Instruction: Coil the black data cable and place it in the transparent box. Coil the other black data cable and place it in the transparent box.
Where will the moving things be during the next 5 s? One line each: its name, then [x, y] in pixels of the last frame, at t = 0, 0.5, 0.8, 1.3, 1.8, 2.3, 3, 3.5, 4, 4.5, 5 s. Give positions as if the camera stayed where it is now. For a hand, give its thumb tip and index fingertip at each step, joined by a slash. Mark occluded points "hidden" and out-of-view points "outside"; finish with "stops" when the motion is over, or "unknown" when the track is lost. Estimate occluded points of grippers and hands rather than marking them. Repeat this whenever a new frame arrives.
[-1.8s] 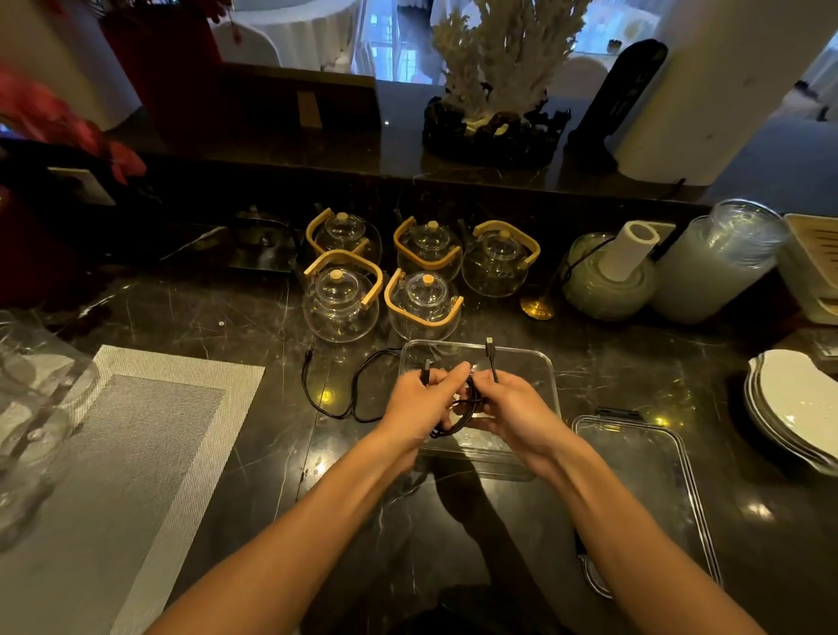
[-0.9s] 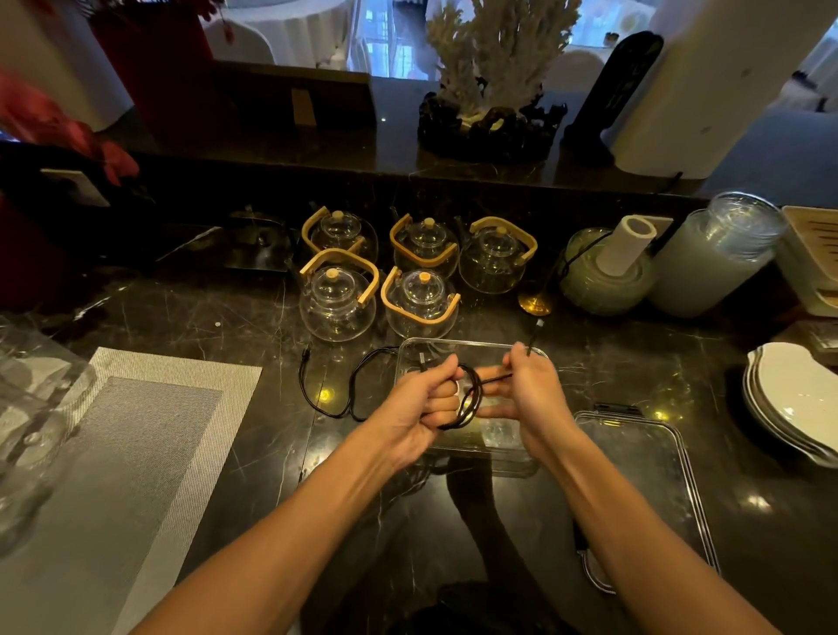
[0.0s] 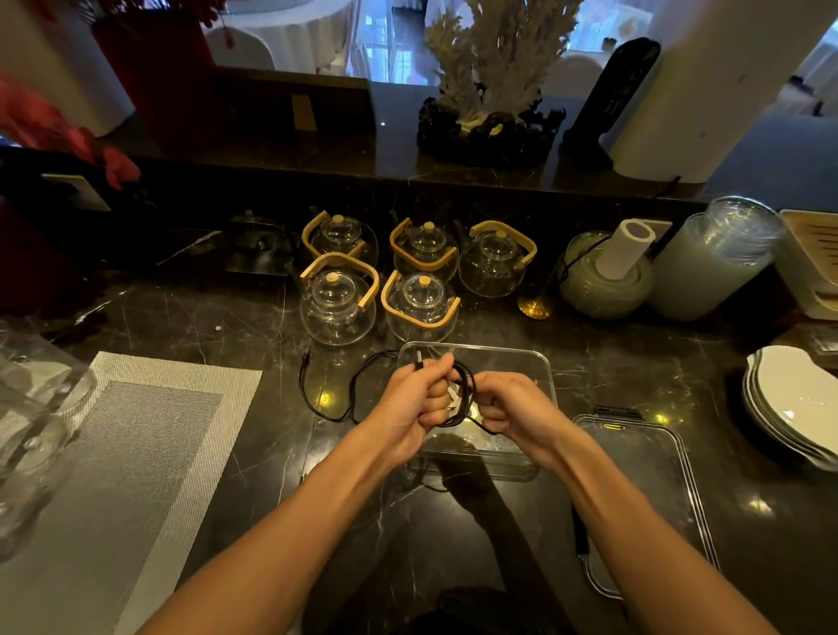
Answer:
black data cable: [461, 394] [461, 396] [459, 400] [464, 403] [461, 396] [479, 406] [486, 389] [492, 382] [488, 390] [484, 395] [480, 401]
left hand: [448, 356]/[453, 375] [452, 366]/[446, 380] [455, 371]/[453, 381] [471, 374]/[459, 386] [463, 369]/[451, 382] [481, 377]/[472, 383] [480, 391]/[486, 391] [482, 383]/[488, 382] [472, 388]/[477, 384] [387, 343]/[387, 334] [319, 381]/[300, 374]
right hand: [468, 382]/[462, 390] [457, 404]/[448, 401] [460, 382]/[458, 376] [474, 393]/[475, 401] [464, 399]/[461, 402] [502, 367]/[499, 368] [497, 386]/[501, 390] [502, 385]/[502, 389] [502, 387]/[506, 382] [432, 345]/[431, 350] [345, 384]/[348, 367]

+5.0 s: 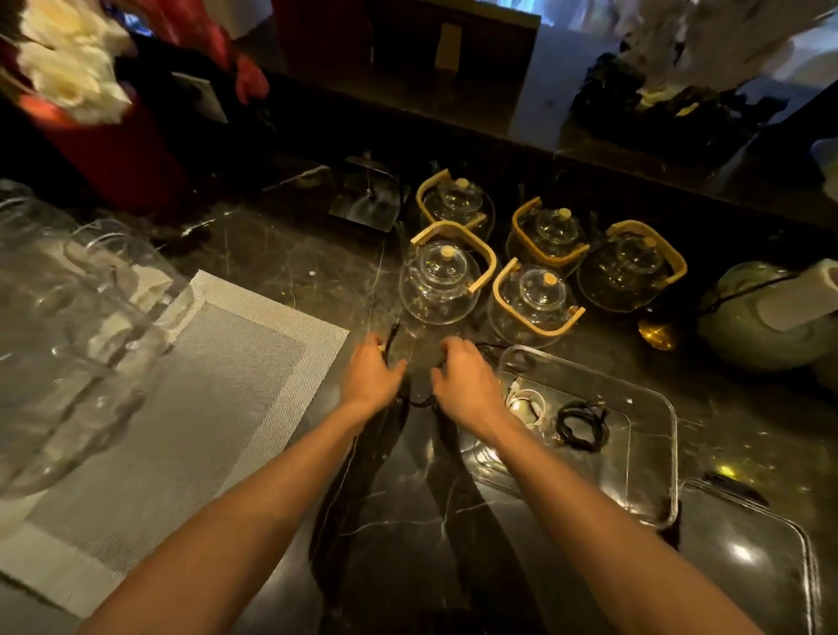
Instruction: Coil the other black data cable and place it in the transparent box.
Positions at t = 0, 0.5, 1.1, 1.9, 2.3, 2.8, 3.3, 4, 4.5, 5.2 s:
black data cable: [416, 399] [428, 383] [475, 354] [573, 440] [613, 473] [664, 507] [683, 526] [680, 425] [681, 405] [653, 401]
left hand: [407, 358]/[388, 344] [397, 343]/[392, 357] [362, 372]/[377, 391] [377, 314]/[394, 310] [585, 353]/[599, 366] [681, 410]/[684, 432] [705, 368]/[693, 400] [695, 217]/outside [703, 338]/[694, 416] [628, 278]/[663, 286]
right hand: [439, 373]/[444, 353] [427, 400]/[431, 401] [611, 308]/[596, 310] [828, 372]/[803, 365] [631, 427]/[612, 419] [697, 386]/[663, 389] [675, 394]/[657, 413] [675, 434]/[677, 485] [704, 384]/[697, 388] [644, 405]/[624, 405]

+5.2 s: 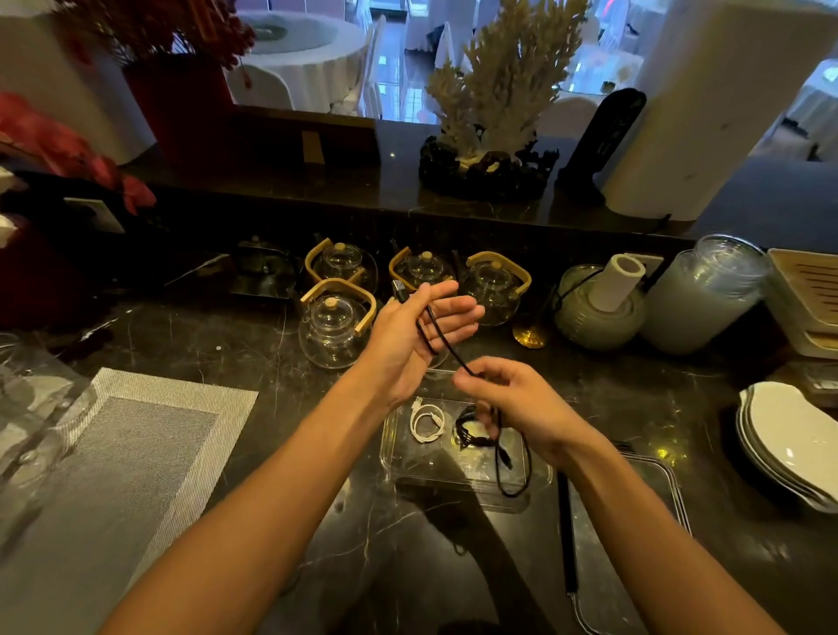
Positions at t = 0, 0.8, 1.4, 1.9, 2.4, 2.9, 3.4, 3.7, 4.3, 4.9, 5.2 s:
black data cable: [466, 372] [458, 340] [453, 378] [468, 357] [480, 393] [447, 364] [447, 359] [456, 353] [447, 372] [445, 378] [455, 382]
left hand: [423, 287]/[454, 289] [321, 289]/[341, 278] [410, 275]/[440, 272] [435, 260]/[470, 259] [438, 260]/[475, 261] [447, 274]/[492, 280] [474, 334]/[487, 376] [457, 311]/[471, 354] [433, 280]/[465, 294] [471, 348]/[493, 372] [438, 334]/[468, 356]
right hand: [464, 377]/[456, 383] [611, 359]/[619, 344] [532, 402]/[529, 417] [516, 326]/[524, 330] [451, 359]/[432, 370] [452, 379]/[458, 410] [472, 348]/[493, 361] [464, 327]/[464, 347] [454, 370]/[456, 393] [471, 329]/[482, 365] [468, 340]/[463, 364]

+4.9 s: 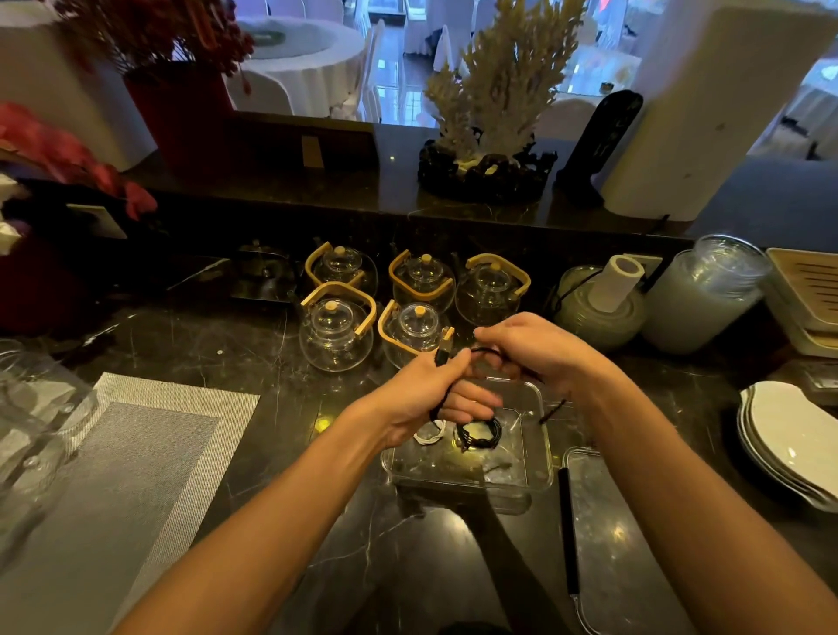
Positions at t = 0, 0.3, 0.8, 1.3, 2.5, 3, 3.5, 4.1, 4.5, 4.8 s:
black data cable: [445, 380] [455, 384] [441, 373] [454, 365] [461, 396] [460, 387] [458, 378] [448, 386] [460, 378] [462, 384]
left hand: [470, 350]/[492, 374] [437, 336]/[467, 358] [426, 322]/[442, 330] [444, 329]/[411, 354] [468, 348]/[435, 368] [467, 339]/[463, 366] [445, 333]/[448, 355] [449, 340]/[444, 363] [443, 337]/[467, 359] [447, 346]/[456, 368]
right hand: [470, 331]/[482, 367] [468, 342]/[463, 366] [436, 400]/[462, 448] [535, 396]/[509, 363] [464, 378]/[460, 394] [483, 374]/[478, 387] [475, 369]/[470, 381] [476, 364]/[465, 383] [484, 360]/[473, 377] [483, 370]/[458, 386]

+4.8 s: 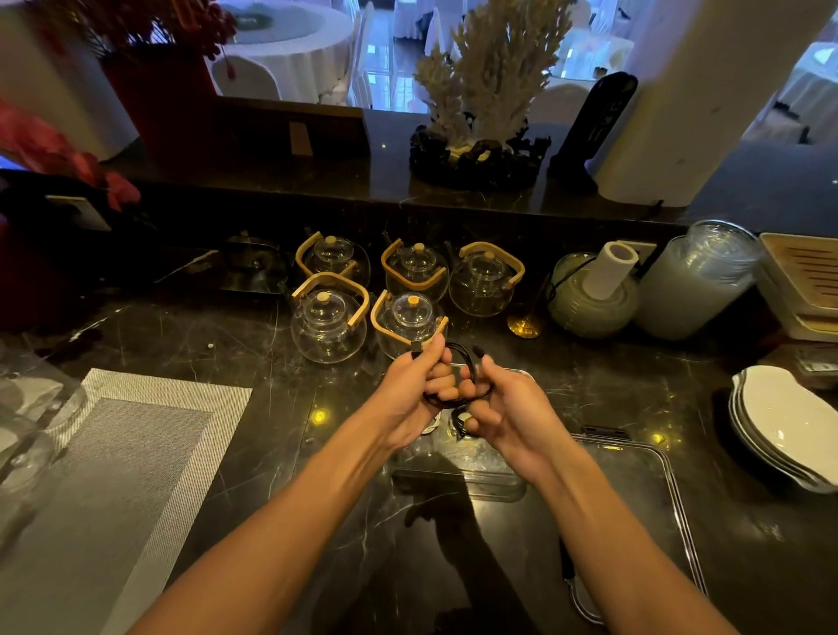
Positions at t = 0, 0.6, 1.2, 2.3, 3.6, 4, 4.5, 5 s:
black data cable: [456, 374] [458, 381] [451, 381] [462, 386] [459, 411] [453, 434] [451, 446] [447, 455]
left hand: [441, 336]/[449, 358] [448, 337]/[454, 360] [442, 344]/[451, 367] [461, 343]/[459, 372] [446, 400]/[459, 397] [444, 434]/[452, 435] [441, 444]/[445, 436] [435, 448]/[441, 436]
right hand: [477, 360]/[453, 376] [464, 386]/[455, 392] [451, 388]/[446, 375] [471, 369]/[472, 371] [471, 392]/[467, 401] [463, 434]/[474, 429] [456, 454]/[467, 453] [460, 449]/[484, 456]

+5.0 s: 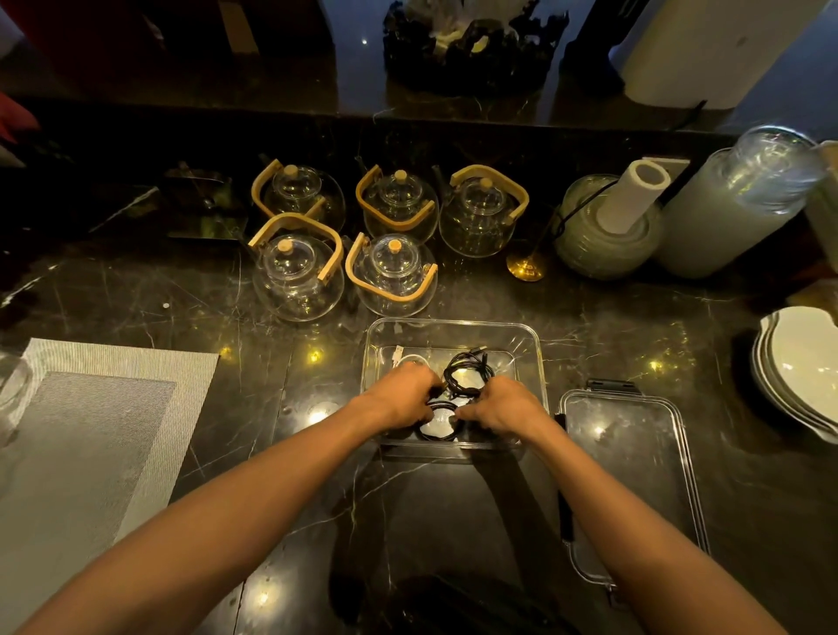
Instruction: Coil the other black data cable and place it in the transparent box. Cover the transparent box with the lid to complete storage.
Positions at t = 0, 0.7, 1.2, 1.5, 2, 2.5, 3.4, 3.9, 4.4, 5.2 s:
transparent lid with black clips: [631, 486] [631, 486] [631, 486] [629, 487] [631, 493] [725, 539] [538, 353] [457, 376] [454, 380] [455, 386]
left hand: [426, 411]/[433, 396] [494, 364]/[494, 352] [622, 512]/[637, 486] [576, 525]/[594, 519] [569, 523]/[577, 519] [714, 523]/[726, 510] [438, 326]/[433, 336] [382, 359]/[365, 375] [380, 356]/[365, 375] [374, 362]/[366, 379]
right hand: [453, 412]/[480, 420] [558, 367]/[555, 360] [657, 526]/[663, 497] [636, 592]/[637, 568] [621, 623]/[639, 573] [784, 611]/[791, 588] [649, 340]/[640, 348] [540, 356]/[538, 375] [549, 357]/[547, 392] [552, 362]/[557, 392]

